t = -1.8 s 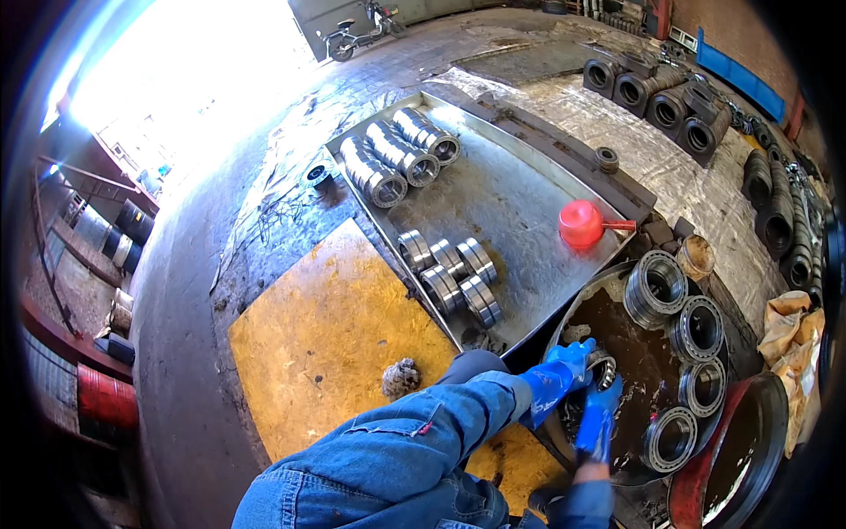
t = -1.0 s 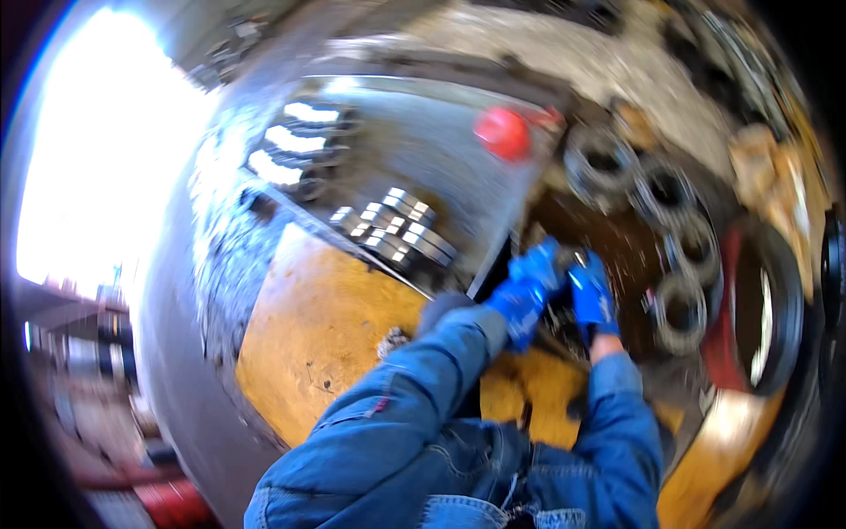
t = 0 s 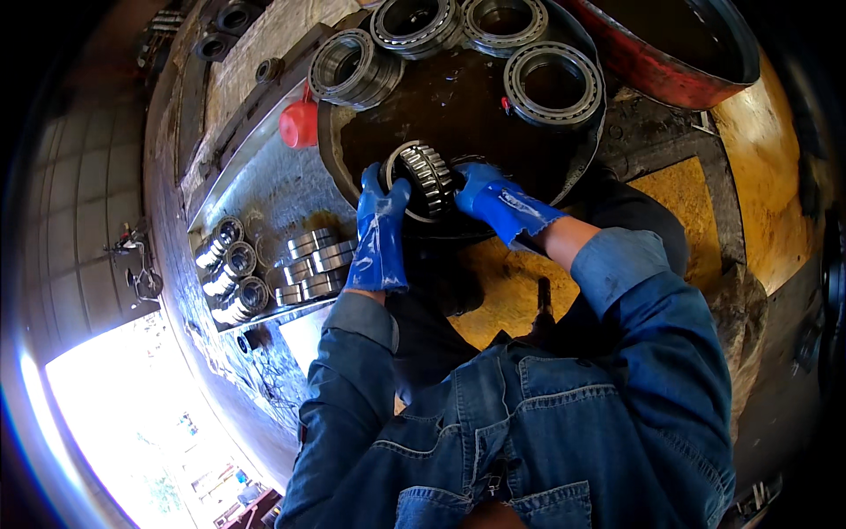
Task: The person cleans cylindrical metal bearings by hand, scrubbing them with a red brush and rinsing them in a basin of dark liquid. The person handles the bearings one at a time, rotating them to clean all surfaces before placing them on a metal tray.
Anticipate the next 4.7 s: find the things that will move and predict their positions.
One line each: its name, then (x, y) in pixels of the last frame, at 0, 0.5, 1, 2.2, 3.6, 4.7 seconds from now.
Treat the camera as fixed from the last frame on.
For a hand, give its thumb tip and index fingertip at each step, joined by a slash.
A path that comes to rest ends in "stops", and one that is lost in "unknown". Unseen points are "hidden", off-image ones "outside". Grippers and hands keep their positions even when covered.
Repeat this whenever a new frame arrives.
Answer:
steel roller bearing: (420, 180) (423, 179) (415, 170) (444, 165) (428, 168) (436, 162)
red-tipped cleaning brush: (506, 107) (506, 107) (506, 107) (518, 112) (487, 130) (486, 121)
left hand: (401, 182)/(375, 164) (390, 153)/(393, 150) (415, 152)/(399, 155) (447, 195)/(433, 148) (417, 195)/(408, 157) (424, 188)/(416, 152)
right hand: (452, 191)/(457, 177) (446, 207)/(451, 195) (410, 214)/(430, 201) (519, 134)/(532, 125) (464, 136)/(469, 146) (471, 118)/(483, 138)

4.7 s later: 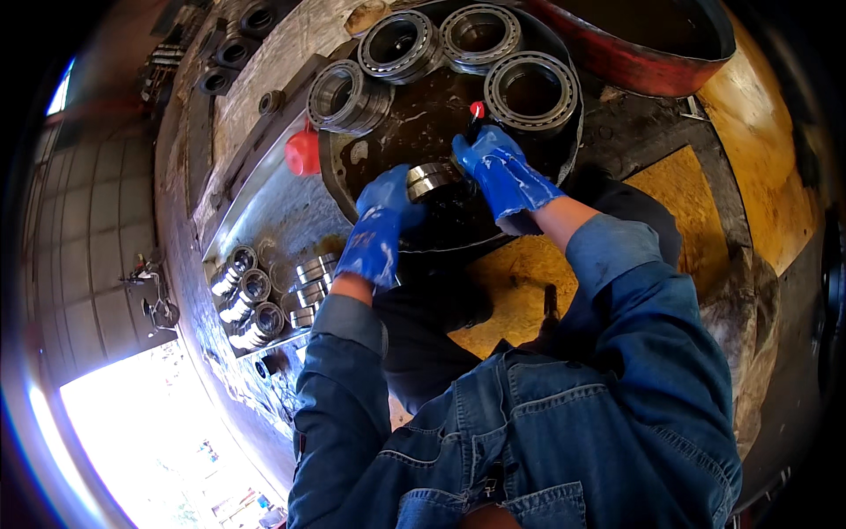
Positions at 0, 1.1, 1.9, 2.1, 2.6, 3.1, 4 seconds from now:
steel roller bearing: (428, 183) (425, 186) (419, 193) (422, 186) (408, 200) (410, 191) (410, 188)
red-tipped cleaning brush: (468, 138) (469, 157) (479, 140) (481, 148) (445, 171) (436, 215) (433, 213)
left hand: (419, 208)/(409, 175) (430, 194)/(424, 171) (411, 216)/(396, 187) (426, 203)/(412, 174) (402, 186)/(385, 187) (415, 194)/(378, 190) (414, 185)/(377, 181)
right hand: (455, 137)/(469, 155) (457, 155)/(467, 163) (465, 141)/(465, 158) (472, 153)/(474, 153) (427, 172)/(422, 189) (436, 218)/(432, 208) (446, 220)/(439, 212)

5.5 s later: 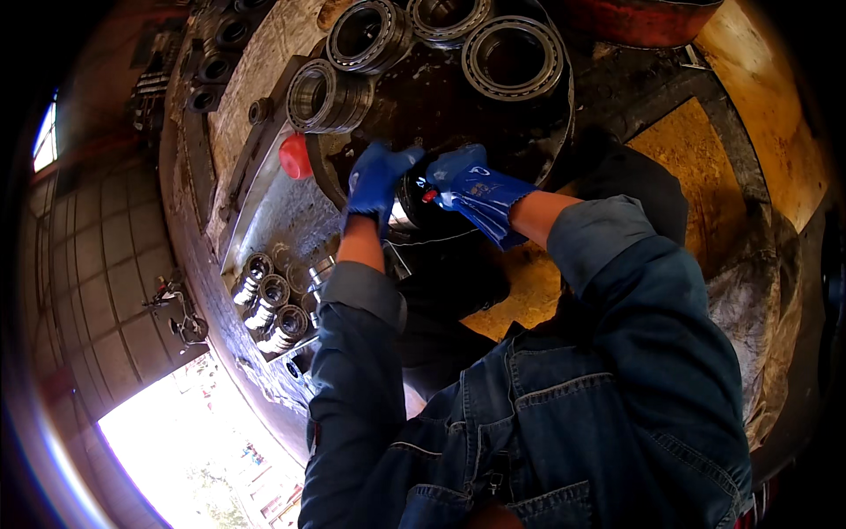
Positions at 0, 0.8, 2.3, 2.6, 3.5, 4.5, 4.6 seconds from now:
steel roller bearing: (407, 198) (400, 201) (417, 185) (426, 183) (408, 207) (443, 176) (433, 183)
red-tipped cleaning brush: (426, 189) (424, 182) (506, 151) (511, 147) (549, 121) (527, 142) (523, 142)
left hand: (421, 152)/(387, 140) (414, 150)/(404, 144) (358, 177)/(378, 160) (366, 177)/(386, 162) (360, 193)/(390, 168) (386, 163)/(405, 146) (377, 169)/(398, 150)
right hand: (440, 198)/(442, 183) (430, 191)/(439, 182) (495, 152)/(511, 146) (497, 148)/(511, 142) (523, 136)/(533, 124) (504, 150)/(518, 137) (502, 149)/(517, 137)

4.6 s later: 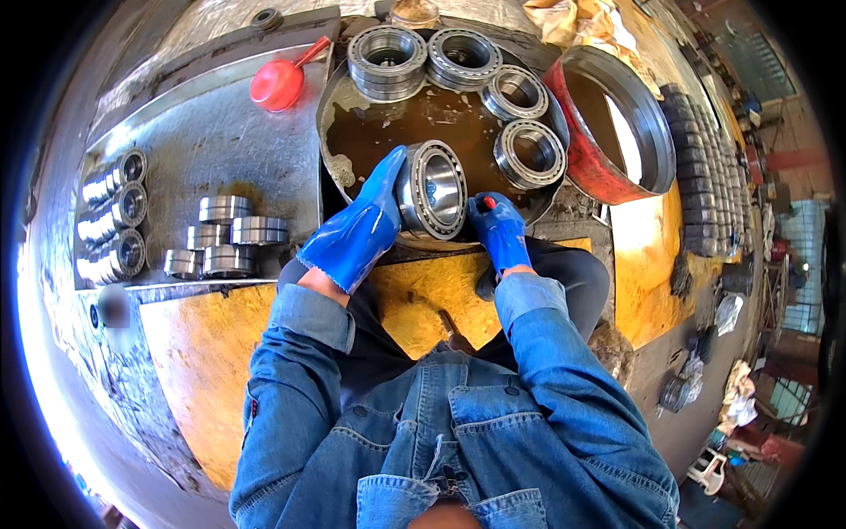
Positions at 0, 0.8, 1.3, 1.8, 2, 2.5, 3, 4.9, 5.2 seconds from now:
left hand: (398, 147)/(419, 147) (398, 147)/(418, 148) (400, 150)/(420, 149) (404, 152)/(424, 150) (405, 153)/(423, 150) (405, 150)/(427, 149) (405, 151)/(425, 149) (409, 154)/(431, 152) (415, 157)/(431, 151)

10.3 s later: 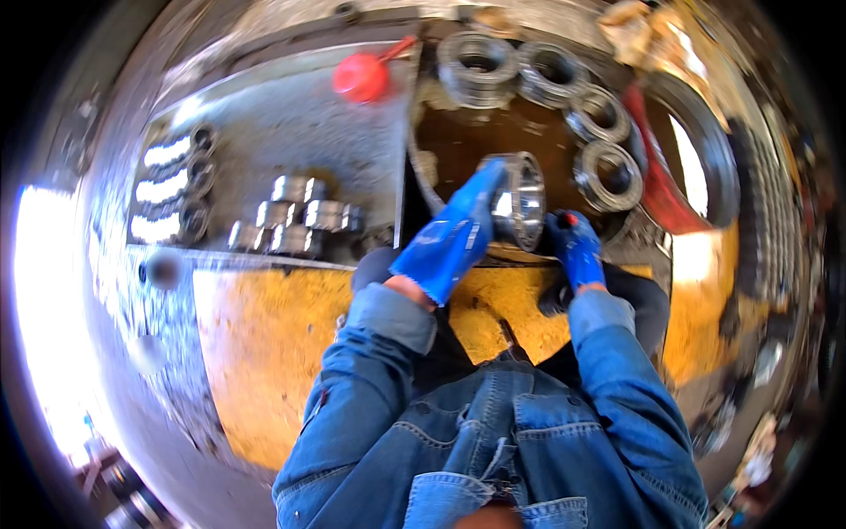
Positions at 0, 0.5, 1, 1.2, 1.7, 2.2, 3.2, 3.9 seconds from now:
steel roller bearing: (516, 201) (302, 170) (352, 179) (360, 176) (363, 180) (371, 179) (339, 170) (339, 170)
red-tipped cleaning brush: (570, 222) (576, 218) (576, 233) (577, 233) (576, 233) (567, 224) (566, 227) (580, 197)
left hand: (497, 150)/(521, 156) (315, 141)/(344, 128) (329, 178)/(350, 172) (338, 182)/(357, 175) (343, 182)/(361, 173) (350, 176)/(367, 167) (455, 127)/(465, 125) (464, 131)/(476, 137)
right hand: (550, 217)/(556, 217) (550, 216)/(560, 216) (552, 227)/(561, 222) (554, 227)/(563, 221) (552, 228)/(563, 223) (547, 216)/(558, 214) (546, 220)/(555, 217) (562, 199)/(566, 208)

